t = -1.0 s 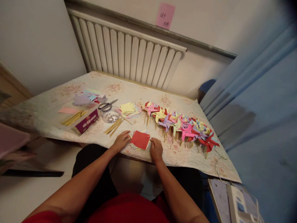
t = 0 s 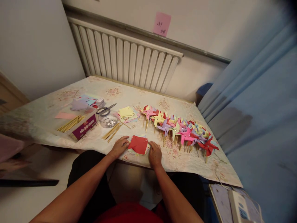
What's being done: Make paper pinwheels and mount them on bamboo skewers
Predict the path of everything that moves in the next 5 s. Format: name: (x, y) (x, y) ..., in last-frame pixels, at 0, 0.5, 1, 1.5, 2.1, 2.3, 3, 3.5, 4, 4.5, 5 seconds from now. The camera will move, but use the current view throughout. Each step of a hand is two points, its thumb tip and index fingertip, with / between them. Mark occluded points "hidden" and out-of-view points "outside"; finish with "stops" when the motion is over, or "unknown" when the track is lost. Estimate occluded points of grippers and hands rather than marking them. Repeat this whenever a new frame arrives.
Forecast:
left hand: (129, 143)/(129, 146) (129, 144)/(128, 147) (129, 144)/(128, 147) (129, 145)/(128, 147) (128, 144)/(127, 146) (128, 142)/(129, 139) (139, 141)/(140, 137) (139, 143)/(140, 138) (139, 142)/(139, 139) (138, 138)/(139, 138) (137, 136)/(137, 135)

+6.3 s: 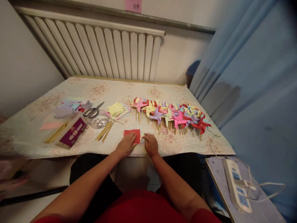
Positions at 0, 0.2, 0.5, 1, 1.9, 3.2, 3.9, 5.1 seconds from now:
left hand: (136, 144)/(137, 136) (137, 145)/(137, 135) (136, 145)/(136, 136) (136, 146)/(137, 136) (132, 150)/(132, 140) (132, 149)/(132, 140) (131, 150)/(132, 140) (116, 139)/(127, 142)
right hand: (147, 139)/(142, 138) (150, 137)/(146, 135) (140, 134)/(136, 131) (132, 146)/(134, 135) (140, 140)/(140, 133) (136, 134)/(140, 135) (134, 136)/(135, 136) (138, 137)/(137, 131)

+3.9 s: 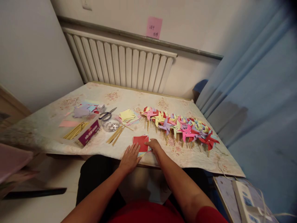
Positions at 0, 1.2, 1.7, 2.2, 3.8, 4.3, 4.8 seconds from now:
stack of colored paper squares with red top sheet: (141, 144) (148, 140) (162, 139) (164, 145) (163, 145) stops
left hand: (139, 156)/(140, 146) (128, 143)/(137, 148) (134, 148)/(134, 150) unknown
right hand: (143, 143)/(144, 143) (151, 143)/(149, 137) (164, 141)/(163, 134) (167, 147)/(166, 142) stops

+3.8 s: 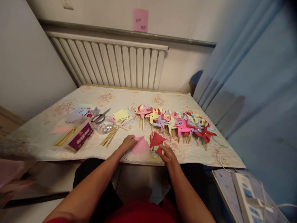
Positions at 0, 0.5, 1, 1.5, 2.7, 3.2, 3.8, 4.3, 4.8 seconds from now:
stack of colored paper squares with red top sheet: (156, 143) (156, 143) (155, 143) (153, 144) (147, 146) (144, 146) (142, 147) (141, 150) (141, 152)
left hand: (137, 142)/(136, 142) (135, 136)/(134, 141) (136, 148)/(134, 140) (138, 148)/(139, 140) (143, 146)/(145, 141) (138, 139)/(144, 139) (143, 147)/(142, 142) (140, 153)/(141, 144) (140, 156)/(142, 147)
right hand: (159, 145)/(158, 141) (159, 145)/(159, 141) (158, 146)/(158, 141) (156, 146)/(154, 141) (150, 146)/(149, 141) (149, 146)/(149, 141) (146, 146)/(147, 144) (146, 149)/(145, 144) (146, 151)/(146, 146)

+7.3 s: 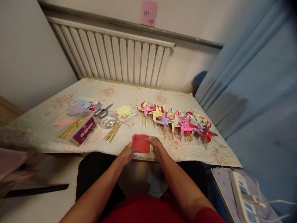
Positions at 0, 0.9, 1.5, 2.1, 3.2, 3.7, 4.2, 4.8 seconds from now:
stack of colored paper squares with red top sheet: (141, 144) (141, 143) (130, 119) (125, 105) (123, 112) stops
left hand: (141, 149)/(141, 141) (140, 150)/(141, 141) (125, 123)/(127, 117) (128, 121)/(133, 122) (128, 121)/(131, 123) (129, 121)/(131, 123) (131, 123)/(132, 125) (132, 125)/(133, 127)
right hand: (145, 139)/(144, 138) (145, 139)/(145, 137) (132, 114)/(134, 112) (125, 101)/(125, 100) (123, 108)/(126, 108) (123, 107)/(122, 107) (119, 114)/(118, 111) (117, 118)/(119, 110)

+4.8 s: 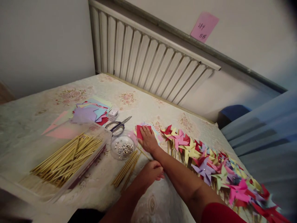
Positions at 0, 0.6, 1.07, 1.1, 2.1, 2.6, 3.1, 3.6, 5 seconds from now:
left hand: (165, 168)/(164, 170) (161, 167)/(161, 168) (160, 167)/(160, 167) (160, 167)/(159, 168) (160, 167)/(159, 167) (160, 166)/(159, 167) (162, 165)/(160, 168) (163, 164)/(160, 167) (159, 163)/(159, 164)
right hand: (137, 139)/(140, 128) (136, 140)/(139, 129) (137, 140)/(139, 129) (137, 140)/(139, 129) (137, 140)/(139, 129) (137, 140)/(139, 129) (137, 140)/(140, 129) (139, 144)/(140, 133) (153, 127)/(151, 128)

